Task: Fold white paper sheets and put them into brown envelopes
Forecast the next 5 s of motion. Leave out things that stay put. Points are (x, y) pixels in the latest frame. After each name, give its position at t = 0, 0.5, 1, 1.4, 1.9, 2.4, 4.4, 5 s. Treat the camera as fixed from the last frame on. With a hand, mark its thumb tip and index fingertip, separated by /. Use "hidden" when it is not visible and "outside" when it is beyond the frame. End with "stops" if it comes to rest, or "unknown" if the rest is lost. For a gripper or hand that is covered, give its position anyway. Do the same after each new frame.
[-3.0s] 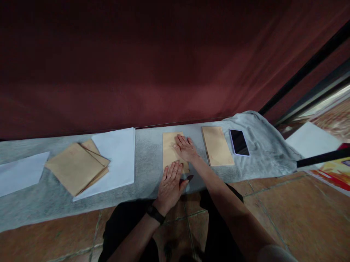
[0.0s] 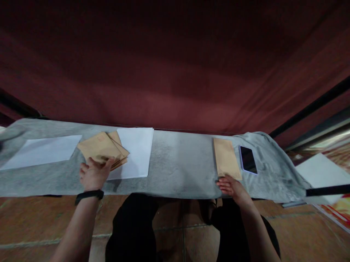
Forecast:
brown envelope: (100, 149) (96, 152) (93, 155) stops
white paper sheet: (135, 151) (135, 151) (135, 151) (134, 152) (138, 149) (181, 156) (180, 155) (183, 155)
right hand: (225, 175)/(220, 181) (202, 173)/(203, 176) (186, 171)/(185, 174) (184, 170)/(181, 172) (182, 167)/(180, 170) unknown

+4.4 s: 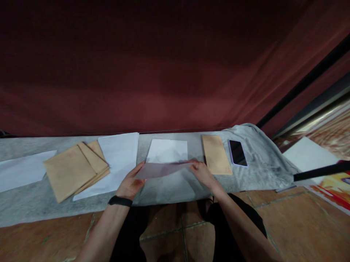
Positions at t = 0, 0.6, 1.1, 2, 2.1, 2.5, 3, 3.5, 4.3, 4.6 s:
left hand: (146, 164)/(148, 165) (155, 165)/(153, 170) (173, 164)/(174, 152) (167, 164)/(160, 152) (166, 164)/(158, 153) (162, 164)/(157, 152) (171, 175)/(170, 161) (166, 173)/(160, 161) (170, 160)/(170, 150) (169, 158)/(166, 149)
right hand: (189, 166)/(184, 166) (193, 163)/(193, 158) (171, 159)/(170, 151) (180, 162)/(184, 151) (182, 162)/(186, 151) (184, 163)/(189, 152) (173, 175)/(178, 160) (182, 172)/(188, 159) (171, 159)/(173, 151) (173, 157)/(178, 148)

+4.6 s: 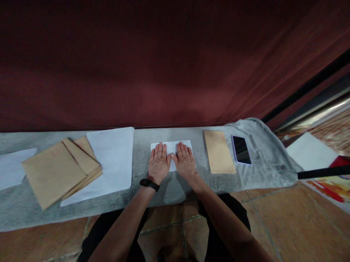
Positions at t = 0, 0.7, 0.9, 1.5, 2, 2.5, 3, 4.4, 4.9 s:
left hand: (169, 156)/(165, 146) (162, 155)/(155, 146) (162, 155)/(154, 146) (173, 160)/(172, 148) (167, 157)/(161, 147) (170, 168)/(170, 155) (165, 167)/(161, 155) (173, 165)/(174, 154) (170, 156)/(171, 146)
right hand: (173, 155)/(178, 145) (181, 155)/(188, 145) (183, 155)/(191, 145) (175, 158)/(177, 148) (181, 156)/(186, 145) (172, 168)/(173, 156) (182, 166)/(184, 154) (174, 160)/(174, 151) (174, 153)/(174, 145)

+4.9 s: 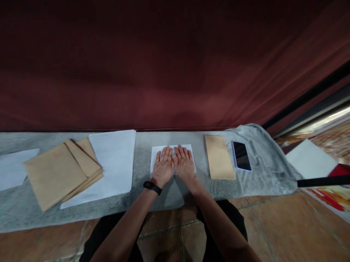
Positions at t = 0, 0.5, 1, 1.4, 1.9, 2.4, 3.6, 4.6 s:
left hand: (171, 160)/(172, 150) (167, 158)/(164, 148) (162, 160)/(155, 150) (172, 174)/(173, 161) (171, 173)/(167, 160) (173, 166)/(172, 154) (171, 160)/(166, 148) (171, 176)/(172, 161)
right hand: (175, 157)/(175, 149) (179, 156)/(184, 147) (184, 160)/(192, 150) (174, 173)/(175, 161) (183, 175)/(187, 161) (179, 168)/(178, 159) (183, 158)/(189, 148) (176, 170)/(178, 158)

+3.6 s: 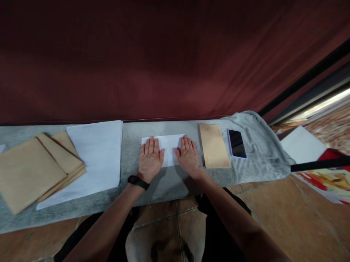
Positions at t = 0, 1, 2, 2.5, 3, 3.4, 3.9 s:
left hand: (163, 151)/(157, 139) (163, 168)/(163, 152) (164, 167)/(159, 152) (166, 156)/(167, 143) (165, 149)/(163, 137) (153, 149)/(145, 139) (149, 150)/(140, 138)
right hand: (176, 149)/(182, 138) (168, 161)/(170, 149) (173, 163)/(178, 150) (168, 155)/(169, 145) (170, 147)/(175, 137) (176, 148)/(184, 137) (156, 169)/(159, 152)

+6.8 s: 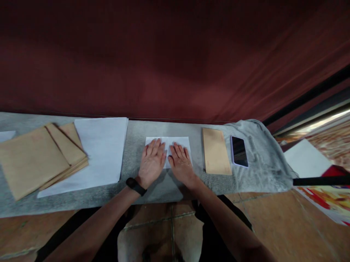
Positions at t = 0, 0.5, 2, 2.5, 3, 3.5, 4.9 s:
left hand: (166, 156)/(167, 145) (173, 151)/(170, 140) (167, 152)/(167, 141) (166, 152)/(162, 139) (166, 164)/(170, 152) (166, 164)/(169, 152) (171, 171)/(173, 156)
right hand: (171, 158)/(171, 147) (170, 155)/(170, 143) (171, 150)/(173, 140) (174, 150)/(181, 139) (166, 159)/(165, 147) (168, 158)/(169, 147) (176, 156)/(183, 144)

